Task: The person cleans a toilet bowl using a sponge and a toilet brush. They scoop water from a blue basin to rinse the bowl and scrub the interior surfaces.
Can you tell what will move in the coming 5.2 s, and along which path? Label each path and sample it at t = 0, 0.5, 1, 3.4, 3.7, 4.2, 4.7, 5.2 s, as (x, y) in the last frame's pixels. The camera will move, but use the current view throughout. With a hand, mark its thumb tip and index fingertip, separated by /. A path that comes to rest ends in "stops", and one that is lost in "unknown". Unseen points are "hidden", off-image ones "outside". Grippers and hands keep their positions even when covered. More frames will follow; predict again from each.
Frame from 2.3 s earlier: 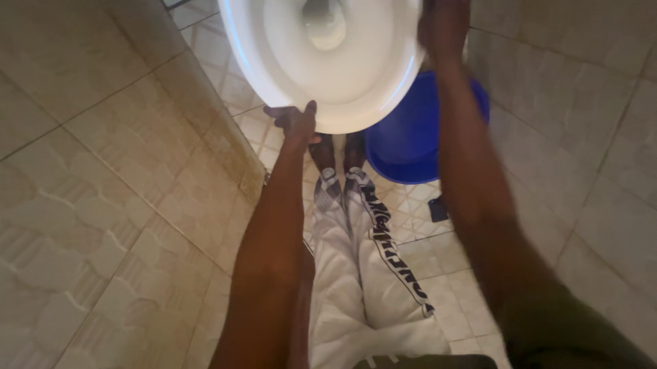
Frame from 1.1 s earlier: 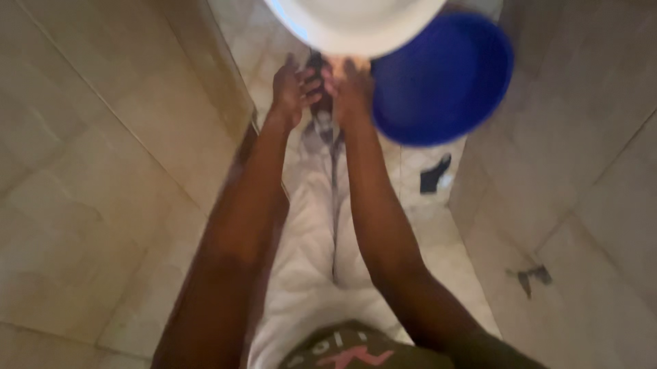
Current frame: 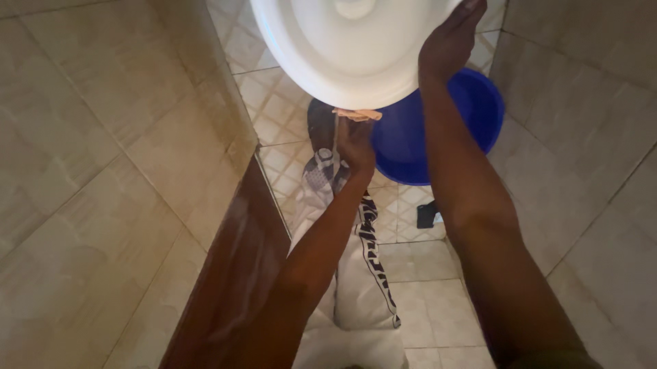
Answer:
orange sponge cloth: (357, 115) (357, 111) (330, 98) outside (266, 7) (321, 8) (379, 9) (441, 10)
left hand: (369, 120)/(351, 105) (366, 118)/(349, 109) (318, 100)/(317, 104) outside (266, 0)/outside outside unknown
right hand: (469, 8)/outside outside (481, 8)/outside (473, 14)/(485, 8) (473, 11)/(487, 5) (486, 10)/(497, 4) (481, 15)/(492, 11) (436, 39)/(491, 7)

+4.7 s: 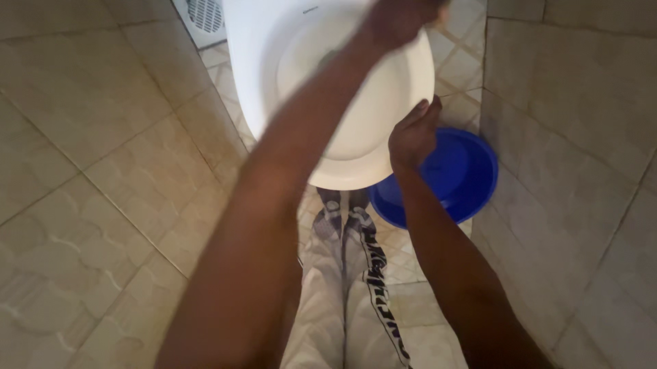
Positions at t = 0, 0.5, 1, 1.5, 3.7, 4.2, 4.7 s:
orange sponge cloth: (334, 119) (382, 112) (380, 169) (272, 193) hidden (387, 70) (205, 111)
right hand: (421, 107)/(434, 98) (386, 131)/(421, 105) (390, 181)/(385, 166) (291, 206)/(273, 188) unknown

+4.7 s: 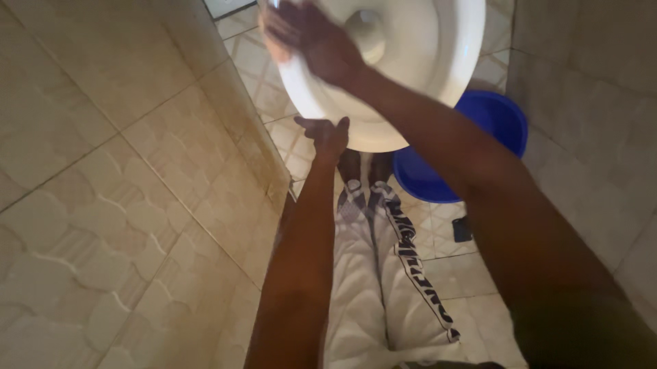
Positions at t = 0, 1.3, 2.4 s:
orange sponge cloth: (276, 41) (442, 26) (390, 136)
left hand: (345, 120)/(298, 121) (352, 112)/(300, 114) (312, 130)/(289, 140)
right hand: (300, 37)/(269, 21) (467, 27)/(453, 13) (407, 146)/(395, 125)

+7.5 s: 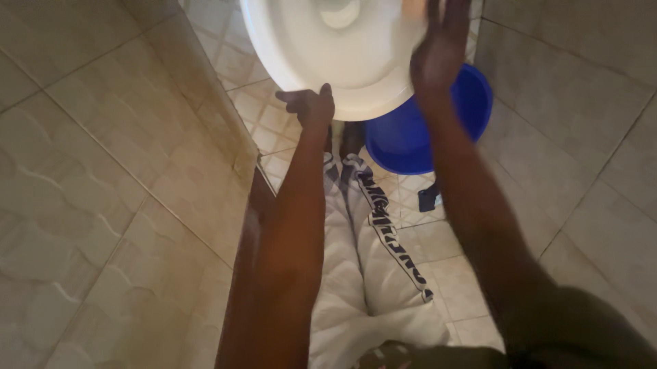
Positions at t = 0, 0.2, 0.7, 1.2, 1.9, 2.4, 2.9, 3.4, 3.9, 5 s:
orange sponge cloth: hidden (371, 102) (385, 117) (391, 85) (412, 44) outside outside outside outside (398, 125)
left hand: (326, 88)/(278, 96) (328, 85)/(276, 93) (324, 85)/(278, 92) (393, 90)/(397, 70) (393, 98)/(398, 70) (412, 87)/(419, 55) (421, 88)/(430, 56) (417, 94)/(421, 62) (411, 100)/(409, 61) (397, 119)/(383, 82)

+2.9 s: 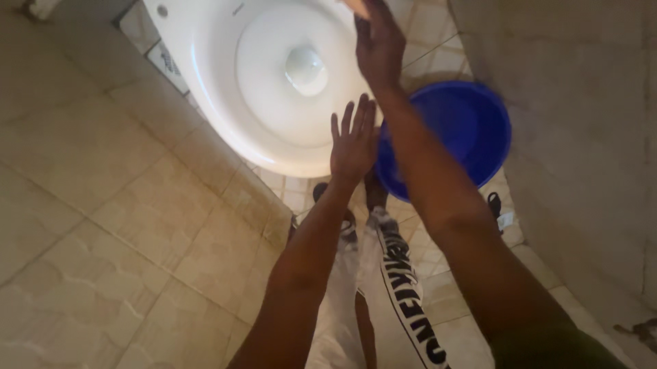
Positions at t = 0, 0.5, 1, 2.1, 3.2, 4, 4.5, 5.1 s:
orange sponge cloth: (356, 7) outside (378, 63) (365, 268) (336, 299) (308, 314) (249, 289) (150, 126)
left hand: (376, 128)/(370, 102) (375, 134)/(366, 109) (367, 142)/(350, 113) (361, 162)/(334, 138) (328, 215)/(318, 211) (319, 199)/(297, 206) (249, 172)/(220, 177) (133, 29)/(99, 29)
right hand: (362, 15)/outside (356, 23)/outside (309, 26)/outside (362, 186)/(362, 173) (334, 201)/(330, 189) (347, 188)/(330, 170) (337, 179)/(320, 170) (321, 142)/(320, 134)

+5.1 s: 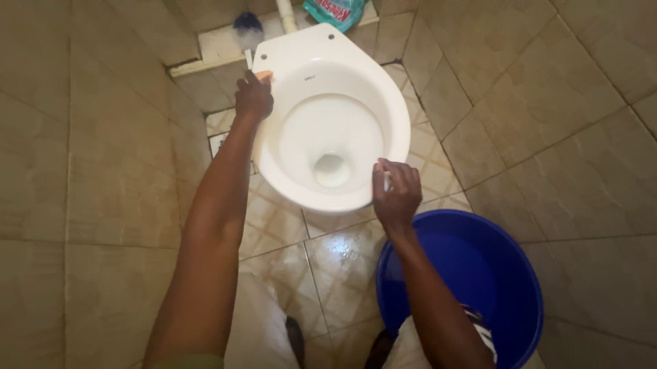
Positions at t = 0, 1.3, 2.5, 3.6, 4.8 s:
orange sponge cloth: (264, 77) (295, 20) (295, 20) hidden hidden
blue and white toilet brush: (247, 36) (247, 36) hidden (359, 145) (364, 153)
left hand: (268, 81)/(246, 74) (223, 23)/(222, 35) (210, 41)/(215, 44) (379, 163)/(383, 161) (370, 185)/(364, 174)
right hand: (374, 169)/(376, 162) (368, 142)/(368, 144) (369, 139)/(371, 143) (495, 231)/(489, 233) (375, 153)/(383, 155)

